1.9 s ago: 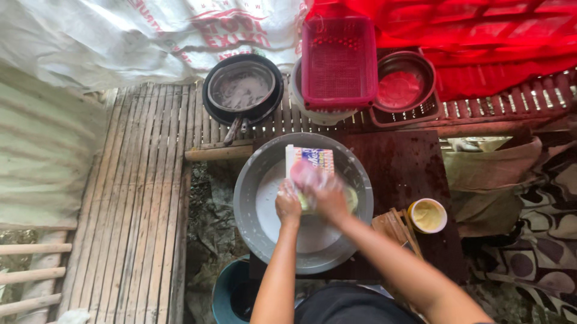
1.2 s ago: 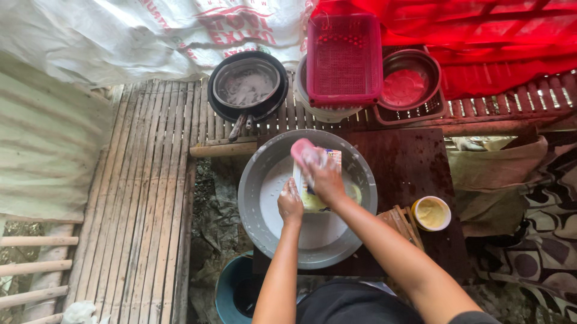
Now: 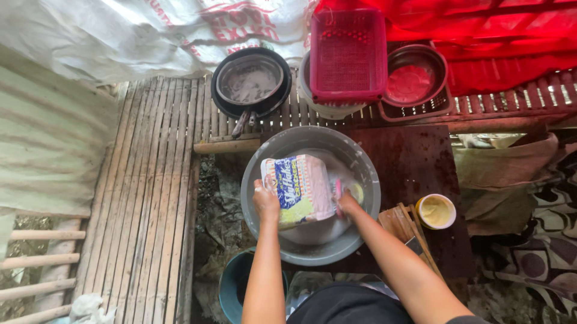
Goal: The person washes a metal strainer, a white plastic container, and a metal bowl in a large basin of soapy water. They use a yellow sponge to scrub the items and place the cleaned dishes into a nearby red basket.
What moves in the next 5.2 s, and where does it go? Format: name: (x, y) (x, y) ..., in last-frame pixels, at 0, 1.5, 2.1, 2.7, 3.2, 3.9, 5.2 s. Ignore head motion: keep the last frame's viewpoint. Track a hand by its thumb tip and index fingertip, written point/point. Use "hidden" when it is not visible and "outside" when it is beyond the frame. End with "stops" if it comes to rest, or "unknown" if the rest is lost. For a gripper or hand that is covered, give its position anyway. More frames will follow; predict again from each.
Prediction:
pink scrub brush: (339, 190) (306, 168) (324, 173) (314, 171) (342, 171) (339, 180) (336, 191)
right hand: (329, 195)/(344, 186) (305, 180)/(307, 169) (317, 178)/(315, 171) (308, 182)/(306, 171) (337, 177)/(339, 169) (334, 188)/(336, 174) (335, 204)/(334, 186)

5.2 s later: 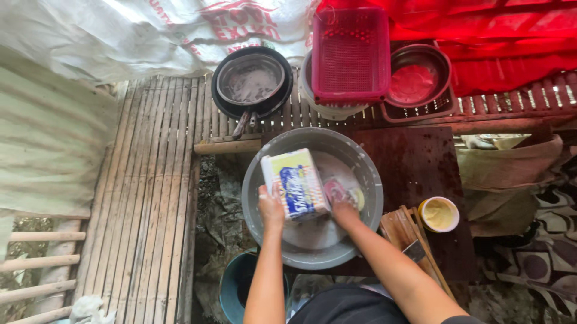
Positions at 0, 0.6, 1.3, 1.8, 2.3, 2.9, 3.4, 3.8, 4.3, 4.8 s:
white plastic SkyFlakes cracker container: (295, 184) (297, 181) (306, 193) (308, 194) (311, 198) (301, 185) (304, 187) (306, 188) (301, 184) (295, 195)
pink scrub brush: (335, 193) (322, 181) (312, 172) (296, 192) (289, 183) (318, 157) (312, 157) (308, 161) (344, 177) (336, 169)
left hand: (275, 183)/(270, 185) (261, 182)/(261, 186) (272, 185)/(270, 192) (271, 185)/(270, 194) (274, 186)/(272, 189) (269, 177)/(269, 183) (269, 179)/(271, 185) (271, 180)/(272, 185) (266, 178)/(264, 182) (256, 187)/(259, 195)
right hand: (334, 205)/(334, 188) (324, 200)/(321, 178) (314, 186)/(309, 172) (301, 206)/(295, 193) (291, 199)/(290, 188) (315, 165)/(318, 153) (308, 166)/(311, 154) (308, 170)/(311, 157) (342, 180)/(353, 174) (333, 173)/(333, 171)

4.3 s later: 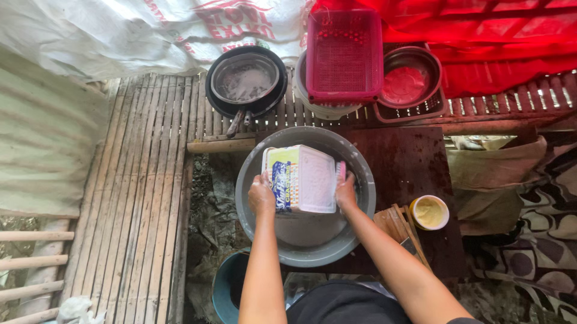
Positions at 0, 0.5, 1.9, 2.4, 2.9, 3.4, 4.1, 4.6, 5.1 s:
white plastic SkyFlakes cracker container: (299, 180) (293, 192) (289, 187) (300, 197) (279, 205) (316, 184) (308, 191) (298, 198) (301, 199)
pink scrub brush: (342, 175) (334, 166) (303, 167) (335, 201) (305, 172) (285, 189) (327, 151) (323, 161) (322, 163)
left hand: (264, 173)/(262, 178) (254, 182)/(257, 191) (255, 182)/(254, 184) (285, 186)/(281, 175) (288, 163)/(286, 167) (268, 180)/(271, 180) (272, 180)/(271, 179) (296, 159)/(294, 167) (273, 170)/(280, 184)
right hand: (339, 177)/(351, 172) (331, 170)/(331, 168) (301, 179)/(303, 161) (333, 196)/(337, 177) (307, 190)/(309, 170) (286, 201)/(285, 184) (324, 158)/(328, 146) (323, 170)/(326, 158) (320, 173)/(321, 160)

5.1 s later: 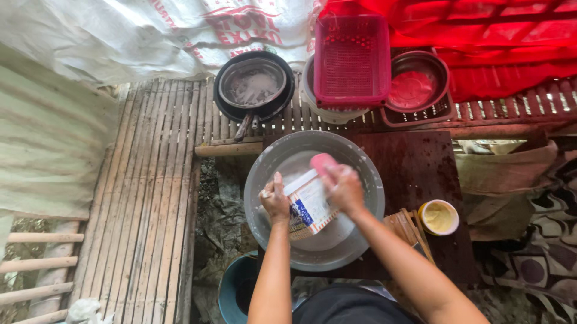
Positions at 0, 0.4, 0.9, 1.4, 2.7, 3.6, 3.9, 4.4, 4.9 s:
white plastic SkyFlakes cracker container: (305, 204) (309, 193) (301, 199) (302, 197) (302, 197) (307, 192) (299, 188) stops
pink scrub brush: (325, 168) (300, 186) (325, 168) (323, 164) (338, 176) (347, 201) (343, 190) (337, 170) (314, 161)
left hand: (277, 176)/(284, 189) (279, 175)/(280, 182) (293, 174)/(287, 182) (280, 170)/(281, 179) (265, 194)/(260, 179) (281, 198)/(272, 194) (272, 194)/(268, 184) (276, 196)/(271, 182) (294, 190)/(293, 178)
right hand: (323, 178)/(325, 165) (300, 202)/(299, 182) (325, 178)/(324, 168) (319, 178)/(321, 163) (339, 179)/(335, 173) (335, 217)/(333, 200) (329, 232)/(322, 217) (337, 178)/(346, 172) (309, 172)/(314, 153)

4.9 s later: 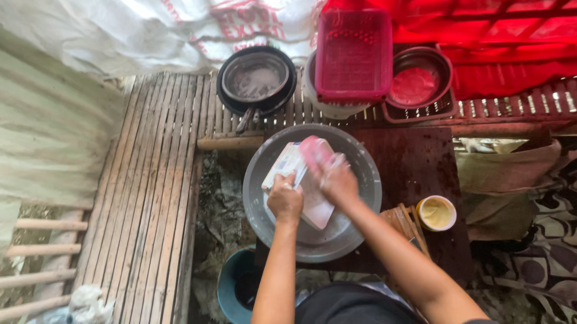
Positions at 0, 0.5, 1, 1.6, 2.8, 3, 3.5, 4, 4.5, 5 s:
white plastic SkyFlakes cracker container: (302, 183) (304, 180) (299, 182) (290, 179) (307, 172) (307, 177) (300, 162) (315, 159) (314, 160) (321, 164)
pink scrub brush: (316, 154) (291, 172) (304, 149) (337, 201) (335, 236) stops
yellow sponge: hidden hidden hidden (327, 213) (328, 198) (326, 196) (320, 189) (315, 190) (309, 190) (302, 190)
left hand: (296, 185)/(296, 173) (287, 185)/(285, 177) (291, 195)/(289, 178) (281, 191)/(275, 182) (321, 190)/(313, 180) (319, 200)/(307, 192) (290, 190)/(294, 187) (287, 174)/(277, 177) (278, 173)/(276, 182) (290, 170)/(281, 181)
right hand: (311, 167)/(317, 148) (297, 196)/(297, 173) (309, 173)/(320, 148) (334, 207)/(341, 212) (323, 193)/(316, 195) (323, 186)/(317, 186) (320, 196)/(321, 187) (290, 192)/(285, 184) (286, 185)/(290, 188) (295, 191)/(294, 187)

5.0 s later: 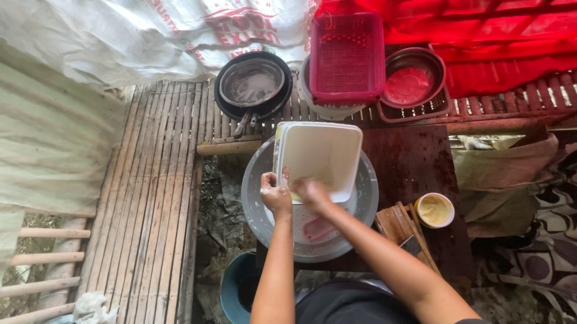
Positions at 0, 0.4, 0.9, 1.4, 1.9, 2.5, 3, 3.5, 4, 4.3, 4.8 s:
white plastic SkyFlakes cracker container: (316, 163) (312, 160) (318, 158) (306, 157) (313, 171) (319, 169) (311, 174) (306, 163) (307, 160) (301, 157) (312, 165)
yellow sponge: (298, 189) (301, 191) (306, 193) (292, 203) (304, 184) (305, 182) (305, 205) (306, 195) (299, 199) (301, 197) (305, 194)
left hand: (286, 169)/(278, 180) (285, 161)/(274, 173) (285, 155)/(277, 153) (273, 165)/(269, 170) (288, 167)/(279, 173) (290, 167)/(284, 172) (280, 163)/(272, 166) (287, 178)/(262, 173) (274, 163)/(269, 170) (292, 176)/(277, 172) (280, 169)/(270, 168)
right hand: (292, 190)/(291, 187) (298, 199)/(296, 183) (306, 199)/(300, 190) (298, 207)/(295, 197) (299, 198)/(300, 193) (297, 189)/(299, 182) (304, 227)/(302, 199) (309, 204)/(301, 196) (298, 211)/(296, 202) (291, 203)/(291, 181) (311, 202)/(305, 190)

